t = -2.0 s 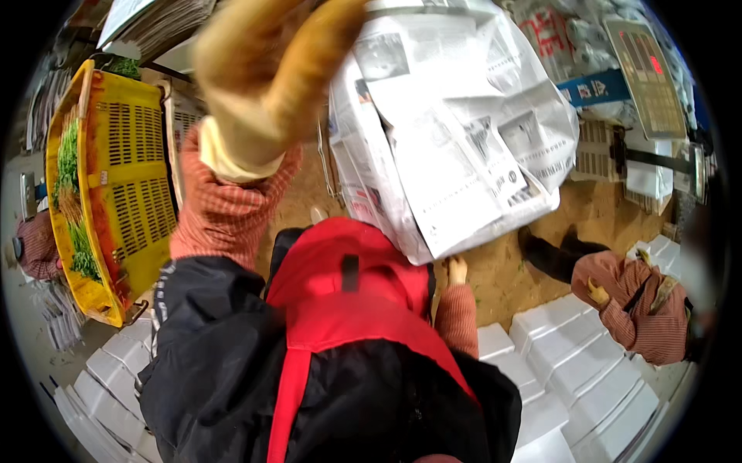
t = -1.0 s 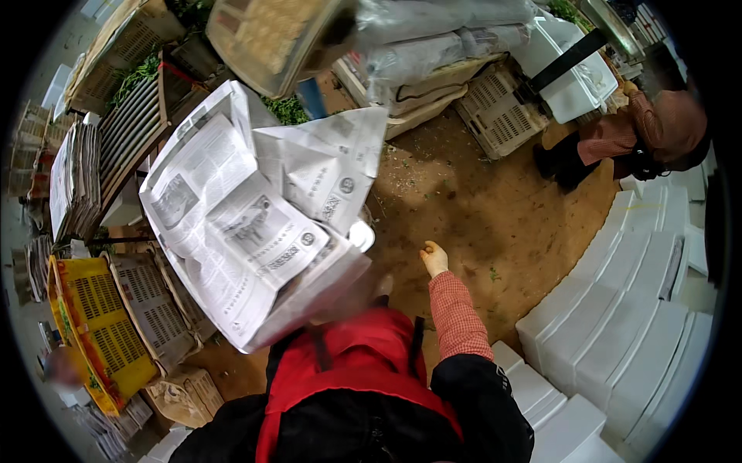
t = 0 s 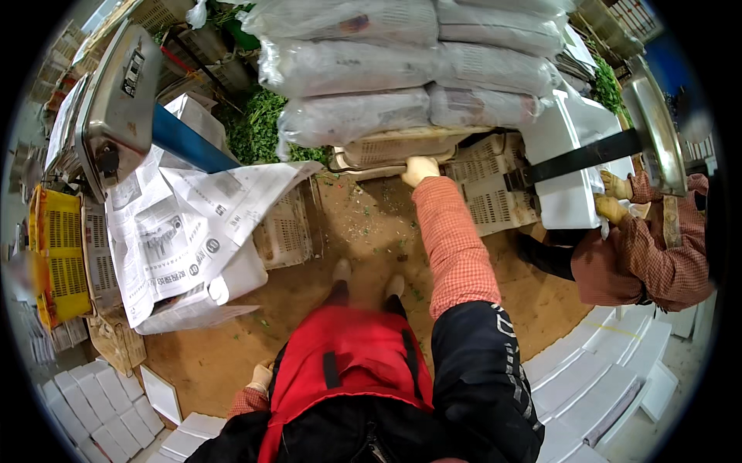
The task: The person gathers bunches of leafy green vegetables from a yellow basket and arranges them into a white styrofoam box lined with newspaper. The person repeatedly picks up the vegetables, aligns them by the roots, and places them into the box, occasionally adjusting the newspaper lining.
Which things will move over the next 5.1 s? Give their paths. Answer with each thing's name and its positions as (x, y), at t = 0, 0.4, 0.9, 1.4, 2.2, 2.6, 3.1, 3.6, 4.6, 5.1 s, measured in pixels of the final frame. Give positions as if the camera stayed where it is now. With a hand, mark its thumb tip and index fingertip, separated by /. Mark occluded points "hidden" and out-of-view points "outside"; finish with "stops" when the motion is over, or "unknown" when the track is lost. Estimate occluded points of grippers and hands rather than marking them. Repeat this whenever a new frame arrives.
beige crate loaded with plastic-wrapped rolls: (400, 116) (410, 111) (412, 125) (417, 150) (422, 183) (405, 183) (429, 198) (441, 188) (465, 97) (465, 97)
left hand: (274, 362)/(277, 362) (331, 235)/(317, 208) (369, 124)/(351, 88) (363, 148)/(348, 108) (367, 196)/(350, 158) (372, 201)/(356, 164) (328, 229)/(319, 204) (311, 384)/(306, 374) (163, 353)/(164, 347) (152, 286)/(156, 285)
right hand: (406, 173)/(411, 166) (411, 167)/(415, 164) (421, 192)/(426, 187) (421, 229)/(427, 222) (422, 261)/(428, 256) (426, 262)/(432, 257) (434, 267)/(441, 258) (441, 254)/(447, 248) (308, 189)/(324, 191) (334, 240)/(340, 231)

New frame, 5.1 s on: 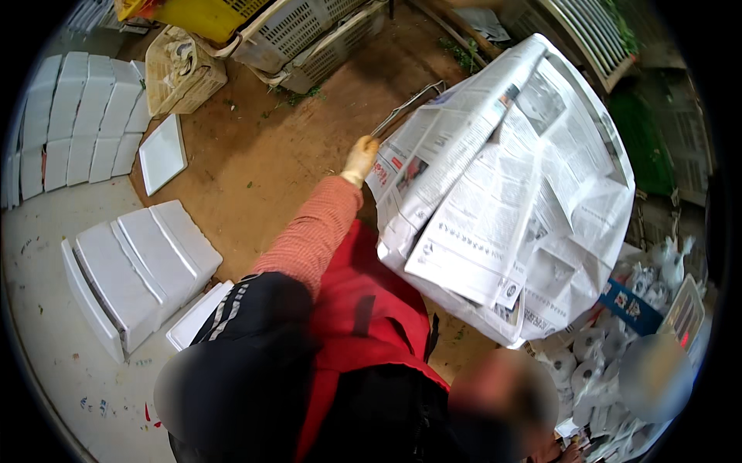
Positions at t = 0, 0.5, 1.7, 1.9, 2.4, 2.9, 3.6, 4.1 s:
newspaper lining sheets: (516, 203) (516, 203) (516, 203) (516, 203) (516, 203) (516, 203) (516, 203) (534, 198)
left hand: (374, 141)/(371, 137) (377, 143)/(376, 146) (427, 124)/(421, 125) (432, 116)/(430, 117) (436, 123)/(435, 132) (444, 130)/(437, 130) (434, 11)/(439, 18) (559, 86)/(564, 72)
right hand: (530, 332)/(531, 325) (413, 328)/(413, 323) (370, 160)/(367, 155) (384, 162)/(382, 160) (403, 170)/(402, 170) (399, 153)/(400, 155) (359, 76)/(376, 76) (459, 284)/(458, 310)

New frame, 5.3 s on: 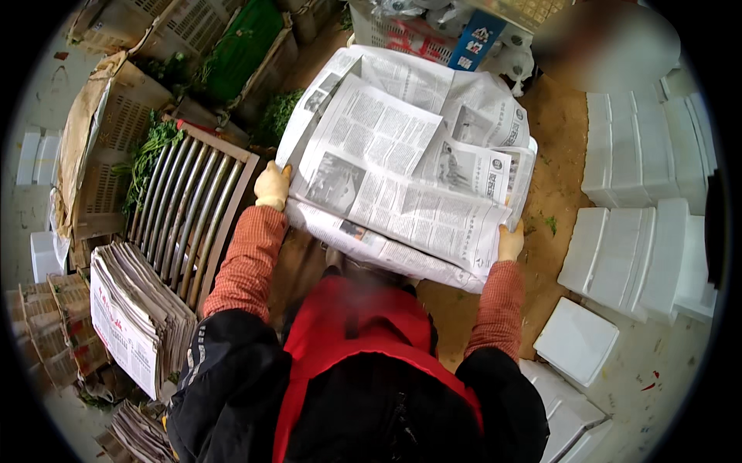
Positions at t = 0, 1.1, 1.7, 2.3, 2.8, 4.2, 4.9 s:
newspaper lining sheets: (406, 162) (405, 185) (413, 165) (395, 140) (334, 211) hidden hidden
left hand: (288, 167)/(273, 170) (390, 171)/(389, 150) (430, 212)/(437, 192) (262, 433)/(247, 424) outside outside outside
right hand: (502, 226)/(517, 216) (442, 185)/(454, 166) (423, 169)/(421, 156) (398, 189)/(395, 172) (303, 156)/(292, 141) (177, 420)/(176, 430) (172, 419)/(172, 425)

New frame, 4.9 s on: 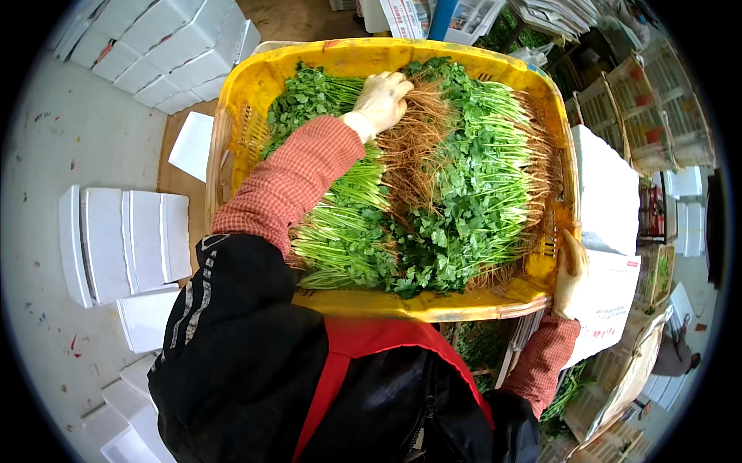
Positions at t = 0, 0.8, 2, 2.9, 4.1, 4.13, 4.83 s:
bunch of leafy greens with roots: (359, 116) (343, 116) (337, 126) (326, 133) (322, 54) (378, 100) (542, 458)
left hand: (402, 100)/(409, 83) (390, 146)/(387, 121) (392, 154)/(403, 120) (377, 163)/(390, 130) unknown
right hand: (565, 249)/(568, 234) (504, 161)/(505, 129) (396, 143)/(396, 132) (394, 144)/(385, 151) (540, 47)/(526, 29) (575, 74)/(550, 49) outside/(548, 434)

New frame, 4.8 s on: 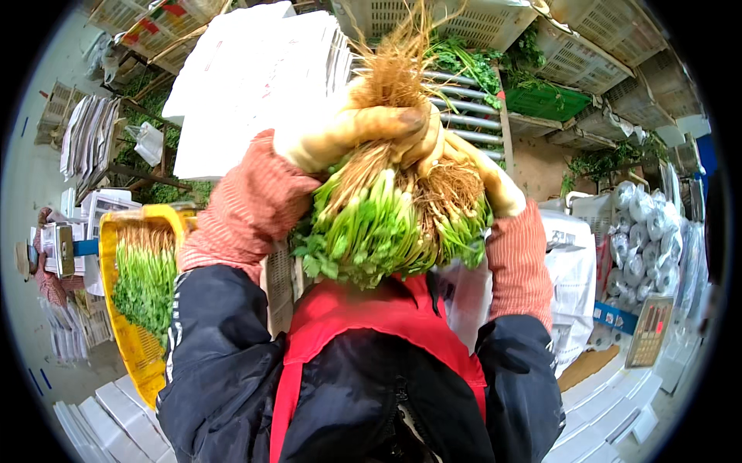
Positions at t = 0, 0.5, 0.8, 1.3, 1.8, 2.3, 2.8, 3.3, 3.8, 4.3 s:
bunch of leafy greens with roots: (388, 197) (437, 146) (442, 138) (436, 132) (445, 134) (447, 136) (454, 120) (451, 134) (452, 143) (577, 257)
left hand: (415, 119)/(400, 147) (425, 73)/(428, 83) (407, 106)/(383, 103) (414, 116)/(408, 114) (415, 124)/(394, 122) (422, 148)/(394, 127) (438, 149)/(414, 118) (412, 145)/(388, 132) (417, 147)/(408, 144) (552, 262)/(555, 233)
right hand: (496, 178)/(431, 125) (476, 128)/(481, 130) (479, 111)/(491, 113) (466, 112)/(463, 105) (475, 108)/(477, 104) (486, 150)/(498, 154) (480, 159)/(497, 131) (497, 159)/(500, 160) (448, 149)/(471, 149) (571, 292)/(571, 279)

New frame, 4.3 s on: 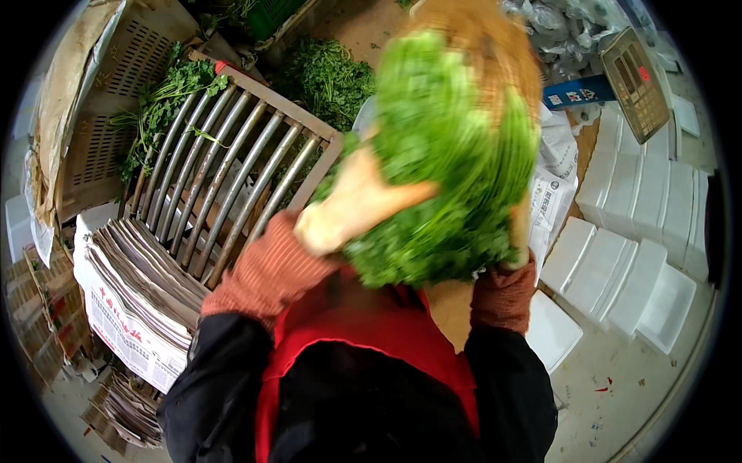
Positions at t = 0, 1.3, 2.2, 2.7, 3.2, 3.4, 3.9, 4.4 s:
bunch of leafy greens with roots: (452, 150) (396, 193) (396, 193) (396, 193) (396, 193) hidden hidden hidden
bunch of leafy greens with roots: hidden (257, 441) (257, 441) (258, 398) (257, 423) (257, 433) (259, 429) (266, 436)
left hand: (425, 190)/(402, 136) outside outside (213, 411)/(209, 416) (224, 441)/(217, 444) (232, 453)/(224, 454) (234, 445)/(223, 448) (248, 450)/(241, 459)
right hand: (490, 187)/(483, 147) (420, 84)/(421, 71) (267, 437)/(257, 443) (269, 447)/(256, 449) (266, 451)/(253, 451) (245, 442)/(225, 440) (226, 444)/(217, 439) (213, 450)/(214, 446)

